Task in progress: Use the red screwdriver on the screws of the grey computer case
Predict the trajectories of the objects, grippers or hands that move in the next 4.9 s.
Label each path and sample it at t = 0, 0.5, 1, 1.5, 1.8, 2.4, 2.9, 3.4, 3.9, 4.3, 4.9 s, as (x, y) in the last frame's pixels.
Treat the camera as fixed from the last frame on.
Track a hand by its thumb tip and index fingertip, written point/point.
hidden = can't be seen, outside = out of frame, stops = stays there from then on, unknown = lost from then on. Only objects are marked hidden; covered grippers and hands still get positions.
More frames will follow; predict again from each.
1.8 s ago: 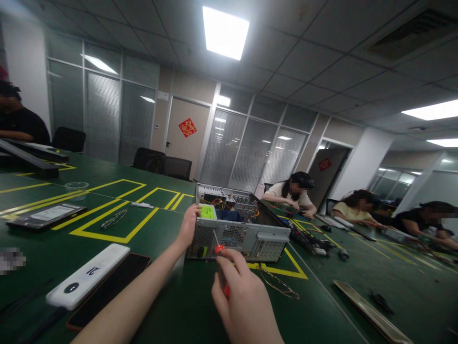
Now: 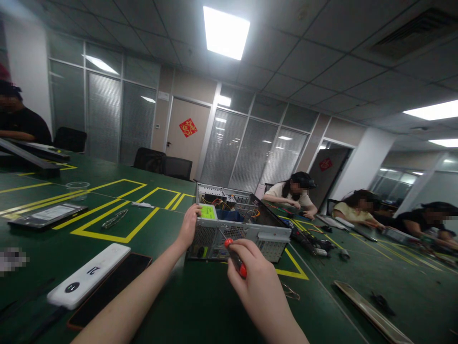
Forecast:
right hand: (234, 259)/(225, 249) (237, 278)/(219, 267) (243, 253)/(238, 253) (243, 253)/(241, 255) (244, 279)/(229, 255) (242, 278)/(228, 257) (237, 284)/(227, 260) (235, 277)/(228, 257) (235, 268)/(231, 255) (238, 253)/(238, 256) (237, 263)/(234, 253)

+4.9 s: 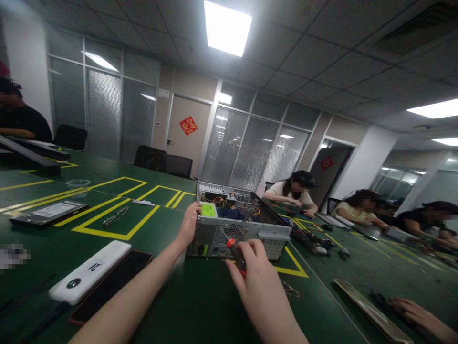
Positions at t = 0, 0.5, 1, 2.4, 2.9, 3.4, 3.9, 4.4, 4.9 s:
red and black screwdriver: (232, 246) (234, 243) (232, 246) (217, 247) (212, 249) (214, 248) (215, 244) (215, 243) (207, 249)
right hand: (236, 261)/(233, 251) (240, 253)/(241, 256) (240, 264)/(234, 253) (225, 266)/(217, 248) (223, 279)/(212, 255) (215, 265)/(218, 253) (222, 257)/(221, 253) (220, 262)/(216, 248) (217, 288)/(201, 274)

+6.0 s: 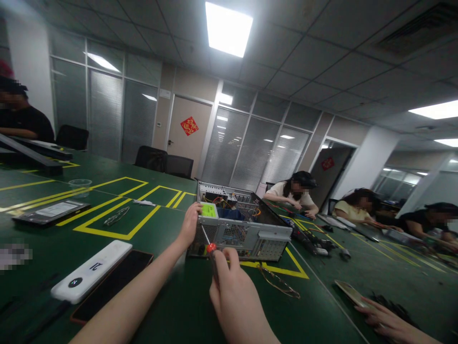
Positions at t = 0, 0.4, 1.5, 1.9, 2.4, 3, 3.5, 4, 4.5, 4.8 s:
red and black screwdriver: (212, 249) (213, 250) (215, 248) (210, 250) (218, 259) (227, 291) (227, 292) (211, 299) (205, 291) (205, 290)
right hand: (219, 279)/(210, 255) (216, 267)/(217, 254) (220, 263)/(218, 256) (218, 282)/(205, 268) (224, 275)/(221, 273) (228, 297)/(225, 299) (224, 294)/(223, 296) (204, 299)/(205, 300) (201, 288)/(202, 293) (199, 288)/(201, 292)

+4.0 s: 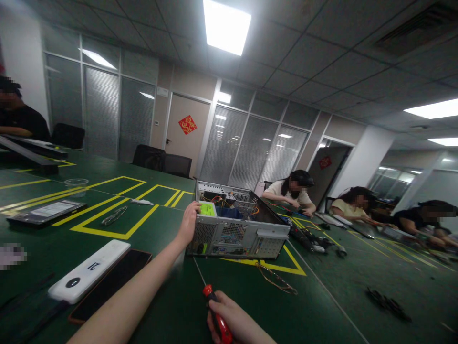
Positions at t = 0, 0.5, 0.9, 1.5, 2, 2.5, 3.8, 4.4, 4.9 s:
red and black screwdriver: (210, 296) (205, 289) (204, 288) (196, 287) (188, 293) (196, 289) (184, 292) (191, 290) (189, 289)
right hand: (203, 297)/(204, 297) (200, 286)/(201, 291) (198, 286)/(200, 290) (196, 302)/(190, 307) (193, 335)/(182, 307) (196, 302)/(189, 307) (189, 333)/(177, 309) (194, 308)/(180, 309) (192, 321)/(178, 310)

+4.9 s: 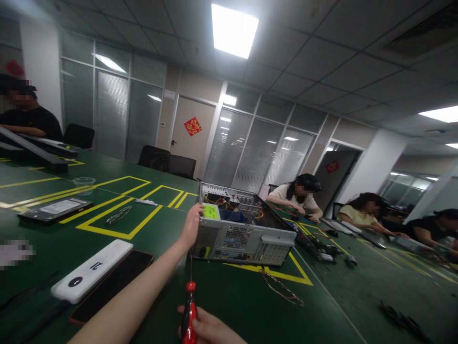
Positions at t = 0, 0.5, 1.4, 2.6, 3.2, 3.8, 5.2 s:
right hand: (193, 330)/(178, 316) (190, 341)/(176, 324) (192, 320)/(186, 314) (195, 298)/(186, 304) (193, 295)/(185, 312) (192, 301)/(186, 311) (191, 301)/(190, 320)

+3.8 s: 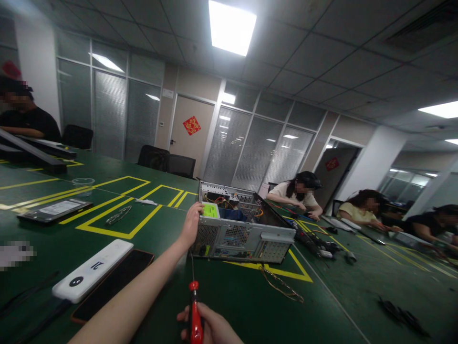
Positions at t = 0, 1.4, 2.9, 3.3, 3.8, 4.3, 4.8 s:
right hand: (192, 299)/(187, 308) (191, 299)/(191, 317) (191, 298)/(189, 312) (194, 296)/(184, 307) (192, 301)/(189, 307) (194, 302)/(193, 307) (194, 297)/(184, 308)

